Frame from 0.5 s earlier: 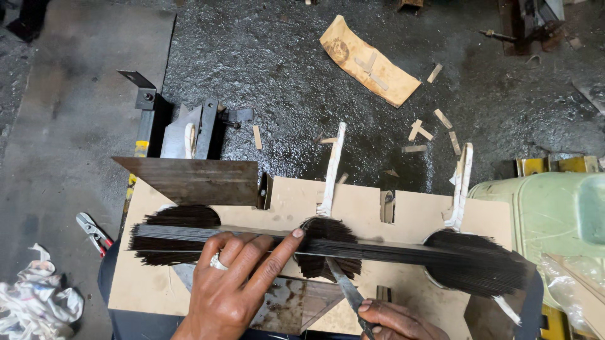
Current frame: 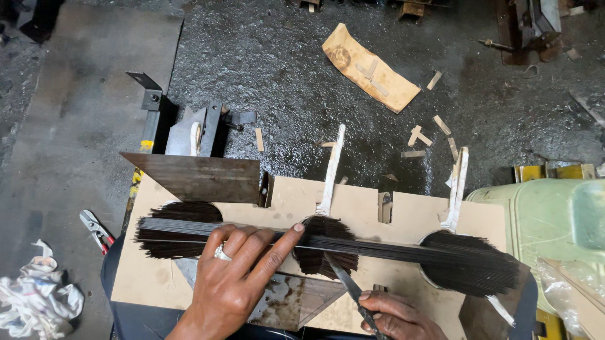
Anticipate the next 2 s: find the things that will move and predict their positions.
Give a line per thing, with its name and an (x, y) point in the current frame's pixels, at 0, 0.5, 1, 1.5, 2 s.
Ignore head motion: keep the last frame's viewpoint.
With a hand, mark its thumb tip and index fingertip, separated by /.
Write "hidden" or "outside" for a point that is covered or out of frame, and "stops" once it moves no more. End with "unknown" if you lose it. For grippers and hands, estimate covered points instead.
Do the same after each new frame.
knife with dark handle: (356, 296) (431, 299) (418, 301) (383, 293) (402, 319)
left hand: (274, 261)/(293, 221) (283, 266)/(297, 219) (295, 262)/(297, 217) (291, 263)/(299, 216) (292, 273)/(316, 241)
right hand: (383, 319)/(374, 309) (458, 317)/(458, 297) (449, 298)/(423, 294) (413, 313)/(408, 295) (396, 334)/(391, 321)

